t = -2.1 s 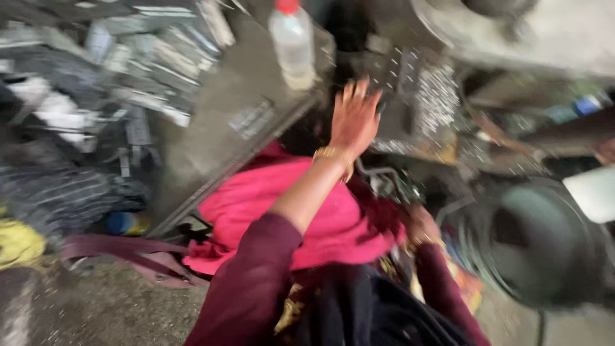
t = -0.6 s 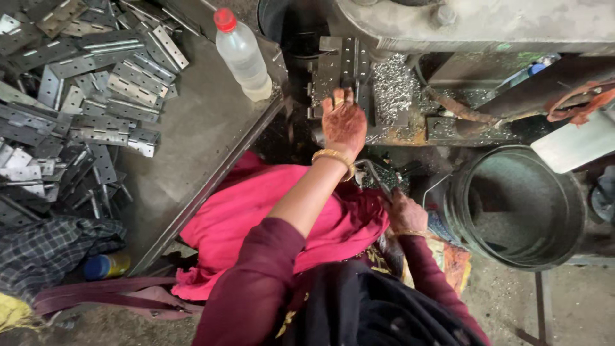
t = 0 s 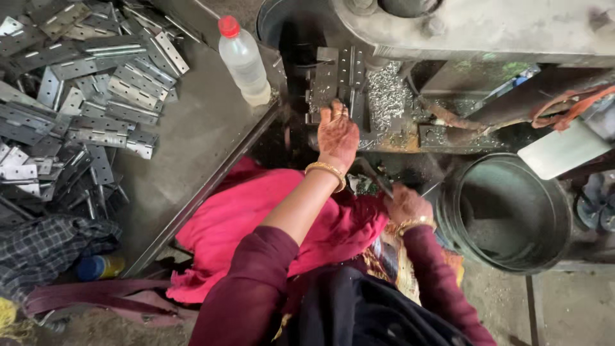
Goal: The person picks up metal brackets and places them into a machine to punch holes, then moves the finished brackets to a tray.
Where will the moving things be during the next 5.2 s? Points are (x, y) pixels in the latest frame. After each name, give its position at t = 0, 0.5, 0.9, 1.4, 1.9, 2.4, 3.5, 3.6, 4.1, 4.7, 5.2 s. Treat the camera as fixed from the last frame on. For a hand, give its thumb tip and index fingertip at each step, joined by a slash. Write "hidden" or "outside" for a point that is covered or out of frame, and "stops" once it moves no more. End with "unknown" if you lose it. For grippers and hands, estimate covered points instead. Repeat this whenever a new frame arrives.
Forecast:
bent metal lever handle: (373, 173) (374, 176) (375, 180) (370, 181) (373, 182) (379, 183) (376, 178) (378, 176) (372, 192) (392, 171) (383, 169)
dark steel hinge: (350, 102) (348, 107) (350, 93) (348, 87) (351, 81) hidden hidden hidden hidden hidden hidden
dark steel hinge: hidden hidden hidden hidden hidden (362, 92) (356, 89) (354, 90) (349, 81) hidden hidden
left hand: (347, 132)/(342, 127) (346, 139)/(341, 134) (347, 120)/(344, 116) (347, 109)/(348, 93) (346, 107)/(346, 93) (373, 117)/(371, 116) (351, 115)/(350, 105) (350, 117)/(346, 111) (347, 114)/(344, 104) (277, 129)/(267, 117) (195, 100)/(182, 83)
right hand: (382, 197)/(394, 194) (385, 202)/(394, 197) (383, 209)/(393, 206) (374, 206)/(385, 204) (379, 208)/(391, 202) (382, 200)/(394, 195) (379, 207)/(391, 206) (385, 206)/(397, 204) (376, 210)/(386, 208) (402, 189)/(421, 175) (390, 182)/(410, 172)

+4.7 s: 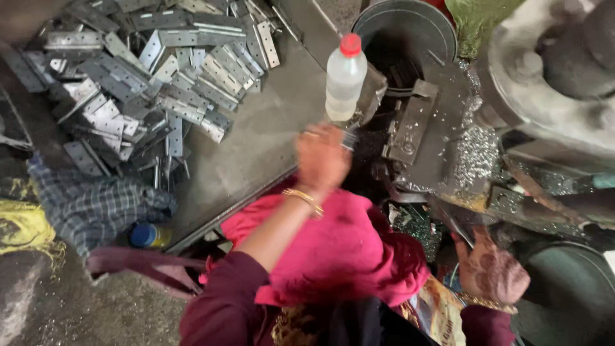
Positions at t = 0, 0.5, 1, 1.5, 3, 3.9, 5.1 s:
bent metal lever handle: (448, 217) (436, 210) (427, 206) (434, 206) (433, 222) (419, 219) (432, 232)
dark steel hinge: hidden hidden hidden hidden (426, 154) (429, 125) hidden
left hand: (342, 144)/(336, 129) (263, 90)/(255, 71) (235, 82)/(214, 55) (211, 122)/(179, 114) (417, 179)/(413, 176) (414, 153)/(409, 146) (442, 165)/(433, 161)
right hand: (456, 240)/(478, 229) (445, 228)/(468, 224) (446, 225)/(472, 216) (452, 225)/(478, 217) (434, 248)/(447, 239) (414, 254)/(427, 253) (420, 245)/(434, 243)

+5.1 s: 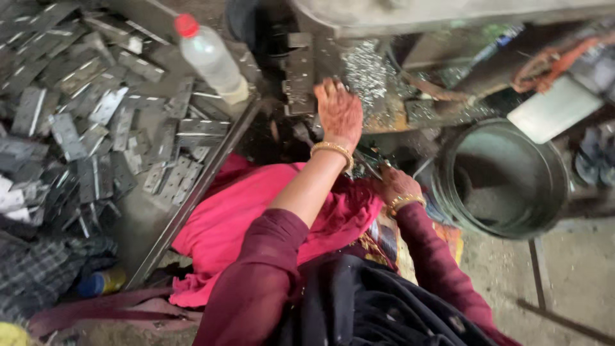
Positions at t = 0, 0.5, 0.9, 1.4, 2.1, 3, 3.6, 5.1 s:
bent metal lever handle: (369, 166) (365, 166) (365, 167) (363, 166) (366, 166) (375, 138) (364, 144) (360, 170)
dark steel hinge: (334, 85) (332, 89) (334, 79) (330, 75) (332, 57) (329, 59) (329, 59) hidden
steel hinge: hidden hidden hidden hidden hidden (305, 136) (334, 103) (333, 79)
left hand: (352, 103)/(346, 103) (339, 112)/(332, 106) (336, 108)/(334, 102) (333, 102)/(329, 101) (328, 90)/(324, 81) (301, 145)/(298, 132) (330, 123)/(329, 118) (334, 103)/(331, 92)
right hand: (368, 183)/(381, 177) (374, 188)/(385, 183) (372, 189)/(385, 188) (373, 189)/(384, 184) (371, 191)/(383, 189) (311, 165)/(319, 133) (374, 153)/(385, 148) (366, 191)/(379, 191)

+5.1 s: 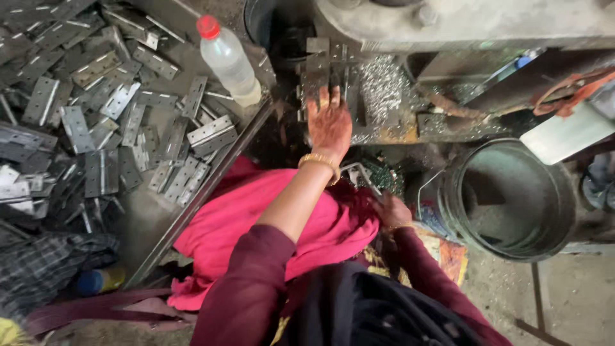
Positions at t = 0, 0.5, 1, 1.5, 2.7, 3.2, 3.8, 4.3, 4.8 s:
bent metal lever handle: (366, 178) (372, 172) (372, 171) (373, 169) (371, 170) (369, 180) (378, 172) (370, 176) (378, 175)
steel hinge: (344, 86) (349, 73) (339, 84) hidden hidden hidden hidden hidden hidden
dark steel hinge: hidden hidden hidden (333, 91) (342, 92) (341, 77) (348, 65) (338, 60) (338, 60)
left hand: (344, 111)/(341, 99) (344, 101)/(343, 90) (334, 116)/(327, 91) (354, 110)/(350, 102) (338, 114)/(338, 114) (341, 103)/(339, 97) (331, 104)/(334, 87) (337, 102)/(333, 90) (296, 115)/(296, 100)
right hand: (372, 199)/(384, 199) (372, 198)/(387, 198) (384, 200)/(390, 186) (381, 188)/(390, 173) (382, 200)/(390, 198) (376, 202)/(388, 201) (383, 193)/(393, 190) (375, 201)/(388, 198) (377, 201)/(386, 199)

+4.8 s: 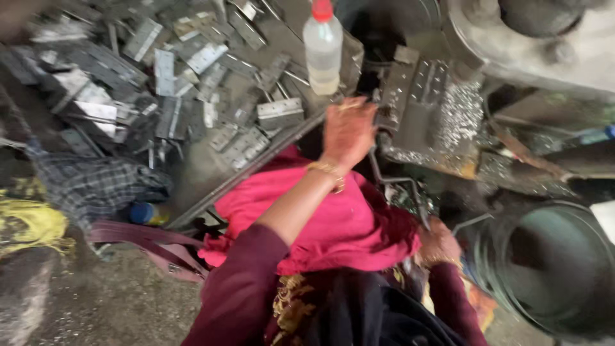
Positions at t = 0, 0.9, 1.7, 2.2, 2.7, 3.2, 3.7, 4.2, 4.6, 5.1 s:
bent metal lever handle: (416, 197) (408, 193) (414, 187) (405, 193) (410, 194) (409, 189) (413, 196) (411, 196) (402, 200) (407, 195)
shiny steel hinge: (280, 113) (411, 115) (415, 107) (421, 91) (426, 89) (419, 101) hidden hidden hidden hidden
dark steel hinge: hidden hidden hidden hidden hidden hidden (410, 116) (414, 109) (406, 116) (416, 101)
left hand: (362, 117)/(366, 103) (393, 116)/(399, 95) (403, 129)/(401, 123) (407, 121)/(405, 116) (409, 117)/(409, 108) (408, 142)/(403, 125) (418, 141)/(412, 143) (407, 134)/(403, 132) (404, 141)/(400, 140) (406, 126)/(403, 126)
right hand: (407, 222)/(416, 222) (408, 219)/(417, 211) (415, 215)/(427, 211) (407, 215)/(417, 211) (410, 219)/(421, 214) (413, 217)/(425, 211) (414, 216)/(428, 205) (412, 213)/(427, 216) (399, 218)/(410, 217) (404, 217)/(417, 220)

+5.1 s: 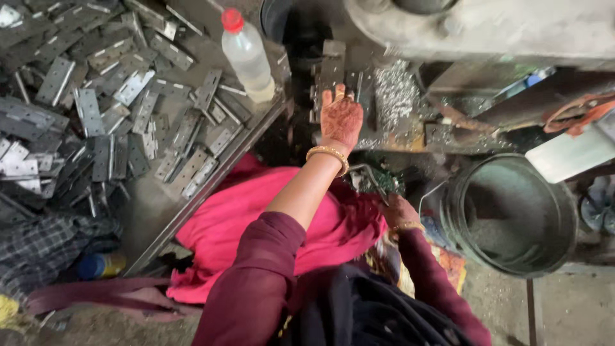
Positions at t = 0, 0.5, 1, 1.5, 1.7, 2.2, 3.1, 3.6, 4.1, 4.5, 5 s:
bent metal lever handle: (375, 180) (375, 176) (382, 183) (377, 191) (377, 185) (379, 166) (383, 168) (380, 190) (385, 185) (380, 187) (384, 177)
dark steel hinge: (358, 88) (359, 75) (366, 70) hidden hidden hidden hidden hidden hidden hidden hidden
steel hinge: hidden hidden hidden hidden (261, 154) (325, 176) (355, 121) (363, 100) (364, 95) (367, 89) (364, 80)
left hand: (354, 114)/(352, 115) (353, 109)/(348, 105) (240, 113)/(235, 104) (217, 119)/(215, 107) (264, 160)/(260, 150) (322, 162)/(325, 145) (353, 149)/(355, 134) (362, 128)/(357, 121) (360, 120)/(358, 111) (358, 121)/(355, 113) (359, 105)/(356, 100)
right hand: (375, 202)/(388, 202) (380, 205)/(392, 206) (384, 208)/(394, 209) (387, 215)/(394, 208) (360, 206)/(367, 192) (337, 188)/(336, 173) (397, 185)/(401, 178) (397, 216)/(403, 208) (398, 209)/(404, 206) (393, 212)/(399, 210) (394, 210)/(403, 203)

